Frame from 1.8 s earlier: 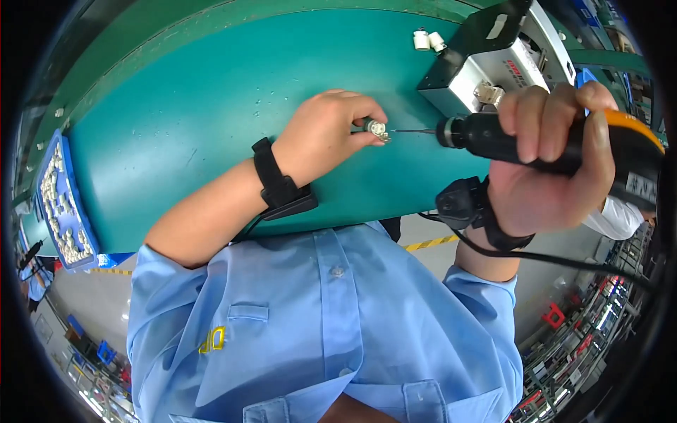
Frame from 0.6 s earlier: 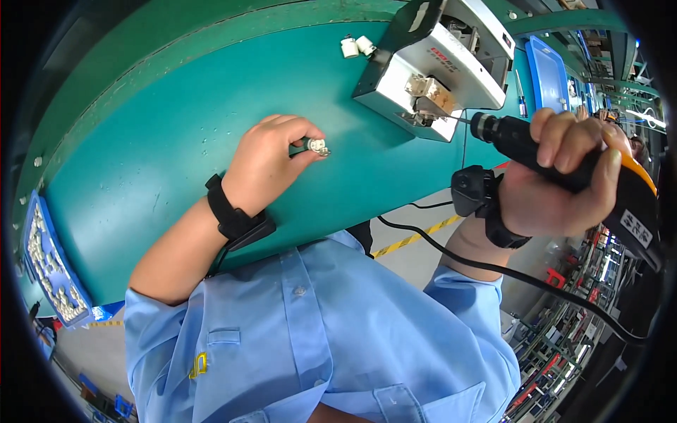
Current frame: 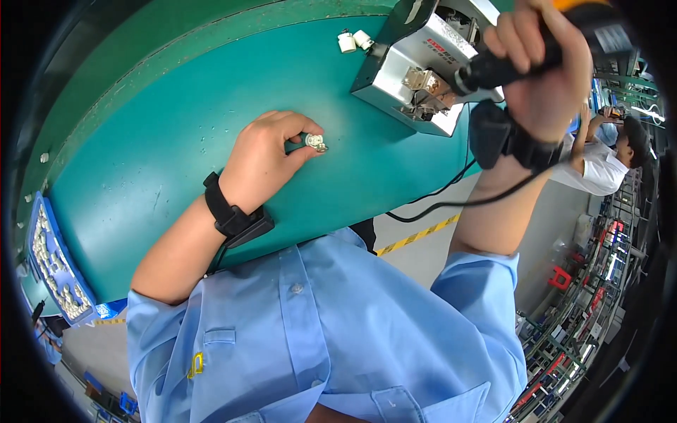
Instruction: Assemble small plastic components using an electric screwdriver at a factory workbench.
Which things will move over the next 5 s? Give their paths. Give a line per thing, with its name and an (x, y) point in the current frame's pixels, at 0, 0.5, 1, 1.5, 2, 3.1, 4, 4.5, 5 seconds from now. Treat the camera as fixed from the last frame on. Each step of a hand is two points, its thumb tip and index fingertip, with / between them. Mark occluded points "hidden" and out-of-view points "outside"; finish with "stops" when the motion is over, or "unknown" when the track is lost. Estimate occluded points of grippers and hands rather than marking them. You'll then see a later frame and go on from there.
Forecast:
black and orange electric screwdriver: (540, 51) (461, 120) (431, 103) (563, 233) (569, 200) (532, 73) (443, 135) (402, 124) (571, 196)
small white plastic component: (315, 142) (323, 141) (326, 140) outside hidden hidden hidden hidden hidden
small white plastic component: (346, 42) (346, 42) (346, 42) (346, 42) (358, 49) (308, 135) (326, 134) (330, 133) (319, 136)
left hand: (316, 150)/(316, 137) (322, 149)/(322, 134) (324, 148)/(323, 135) (299, 14)/outside (356, 58)/(351, 44) (309, 140)/(315, 125) (323, 123)/(327, 132) (326, 121)/(327, 133) (325, 144)/(324, 138)
right hand: (560, 31)/(541, 14) (490, 74)/(440, 31) (377, 69)/(366, 40) (597, 260)/(608, 230) (608, 211)/(610, 172) (560, 45)/(542, 39) (497, 94)/(428, 56) (400, 79)/(359, 69) (628, 223)/(628, 179)

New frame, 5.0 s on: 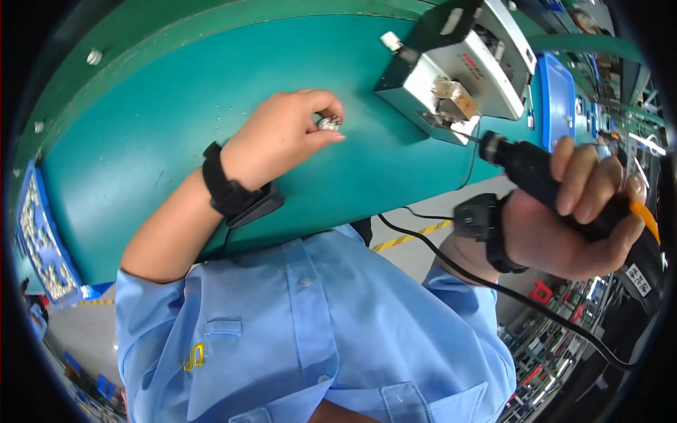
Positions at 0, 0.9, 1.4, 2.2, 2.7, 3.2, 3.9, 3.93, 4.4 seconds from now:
black and orange electric screwdriver: (580, 199) (554, 81) (479, 121) (566, 199) (586, 198) (588, 144) (534, 139) (530, 138) (473, 128)
small white plastic component: (329, 125) (323, 129) (340, 129) outside outside stops
small white plastic component: (94, 57) (94, 57) (94, 57) (94, 57) (143, 17) (318, 113) (341, 132) stops
left hand: (337, 133)/(336, 126) (319, 137)/(315, 129) (331, 140)/(320, 132) (312, 10)/outside (150, 20)/(143, 16) (306, 122)/(314, 104) (338, 144)/(340, 125) stops
right hand: (627, 227)/(630, 187) (579, 68)/(563, 45) (504, 88)/(465, 48) (610, 222)/(613, 182) (625, 222)/(632, 175) (613, 137)/(603, 104) (593, 116)/(564, 67) (588, 123)/(558, 71) (435, 92)/(420, 65)

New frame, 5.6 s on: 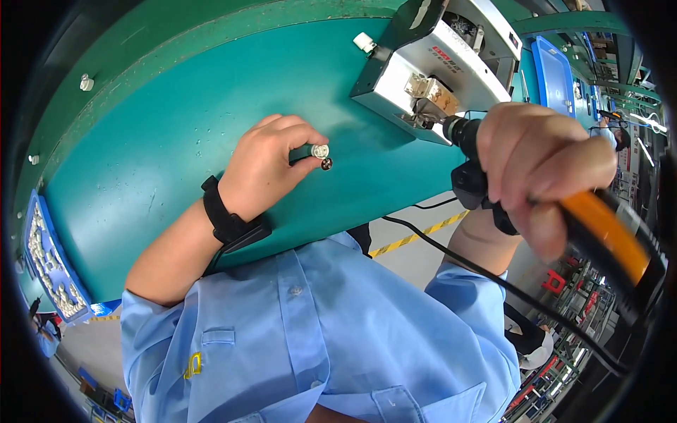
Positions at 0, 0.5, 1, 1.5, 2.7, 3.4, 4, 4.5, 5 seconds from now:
black and orange electric screwdriver: (555, 190) (527, 79) (443, 150) (528, 187) (549, 226) (480, 162) (462, 159) (567, 193) (551, 135)
small white plastic component: (364, 43) (364, 43) (364, 43) (364, 43) (322, 147) (328, 155) (333, 155) (333, 160) (336, 160)
small white plastic component: hidden (320, 150) (324, 150) (319, 111) hidden hidden hidden hidden hidden
right hand: (571, 195)/(556, 171) (561, 41)/(539, 19) (435, 121)/(407, 85) (577, 200)/(560, 153) (590, 184)/(577, 151) (517, 129)/(477, 74) (407, 118)/(395, 84) (618, 207)/(616, 165) (576, 87)/(557, 58)

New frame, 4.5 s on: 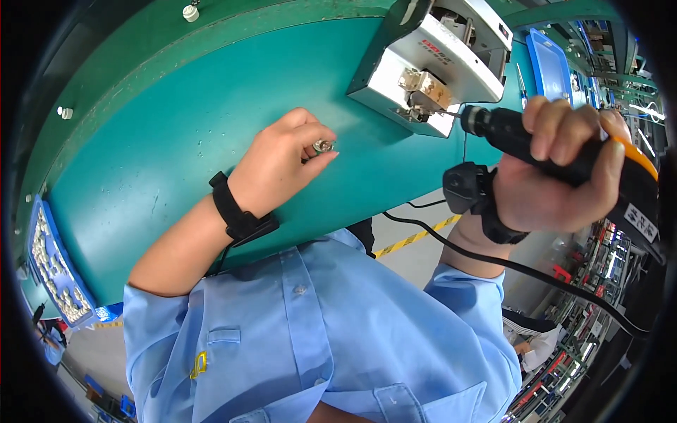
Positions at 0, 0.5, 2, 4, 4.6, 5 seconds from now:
black and orange electric screwdriver: (561, 153) (535, 95) (532, 160) (442, 127) (542, 160) (550, 134)
small white plastic component: (323, 146) (325, 145) (270, 71) hidden hidden hidden
small white plastic component: (190, 13) (190, 13) (190, 13) (324, 150) stops
left hand: (326, 154)/(331, 143) (321, 151)/(326, 142) (282, 78)/(282, 65) (333, 159)/(334, 143) (331, 159)/(330, 144) (327, 160)/(327, 144)
right hand: (618, 162)/(606, 115) (552, 44)/(528, 18) (577, 163)/(557, 110) (434, 84)/(399, 56) (593, 161)/(581, 95) (589, 124)/(568, 89)

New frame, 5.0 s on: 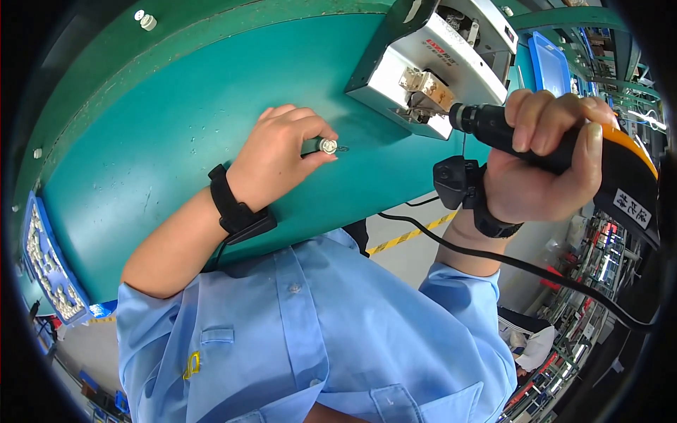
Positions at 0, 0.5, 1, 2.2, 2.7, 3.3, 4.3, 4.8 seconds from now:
black and orange electric screwdriver: (559, 146) (533, 64) (463, 138) (577, 190) (558, 195) (495, 144) (439, 148) (553, 166)
small white plastic component: (146, 20) hidden hidden outside (303, 134) (318, 152) stops
left hand: (326, 157)/(326, 141) (326, 154)/(328, 139) (331, 156)/(331, 141) outside (306, 144)/(314, 125) (323, 158)/(321, 142) (321, 158)/(321, 145) (315, 162)/(324, 147)
right hand: (597, 138)/(581, 104) (557, 24)/(534, 5) (462, 103)/(432, 68) (622, 205)/(626, 159) (564, 211)/(567, 180) (544, 116)/(522, 76) (445, 129)/(416, 68) (595, 172)/(588, 132)

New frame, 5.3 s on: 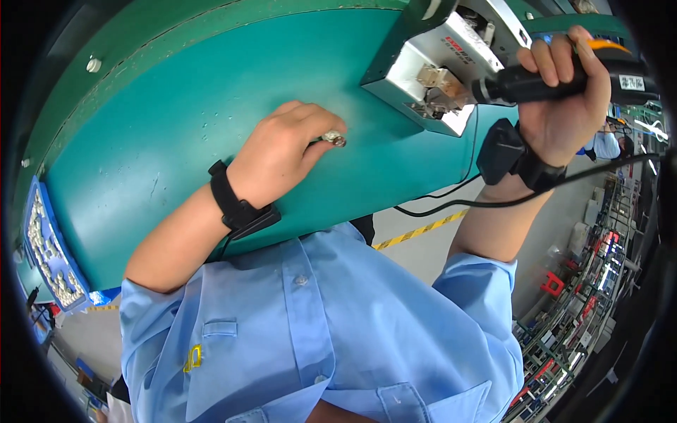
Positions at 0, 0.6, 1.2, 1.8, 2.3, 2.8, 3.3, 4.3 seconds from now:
black and orange electric screwdriver: (555, 82) (480, 116) (460, 92) (588, 194) (589, 172) (592, 99) (517, 134) (476, 102)
small white plastic component: (333, 137) (347, 134) (348, 126) outside hidden hidden hidden hidden
small white plastic component: (93, 65) (93, 65) hidden hidden (229, 61) (318, 131) (286, 143) (266, 131)
left hand: (329, 143)/(339, 127) (337, 144)/(339, 124) (335, 127)/(331, 108) (140, 18)/(117, 13) (235, 68)/(232, 51) (316, 143)/(326, 127) (334, 146)/(337, 128) (338, 140)/(342, 125)
right hand: (589, 59)/(577, 39) (505, 85)/(470, 41) (501, 84)/(476, 47) (632, 214)/(638, 170) (613, 166)/(613, 126) (603, 132)/(599, 99) (577, 94)/(536, 33) (433, 70)/(405, 35)

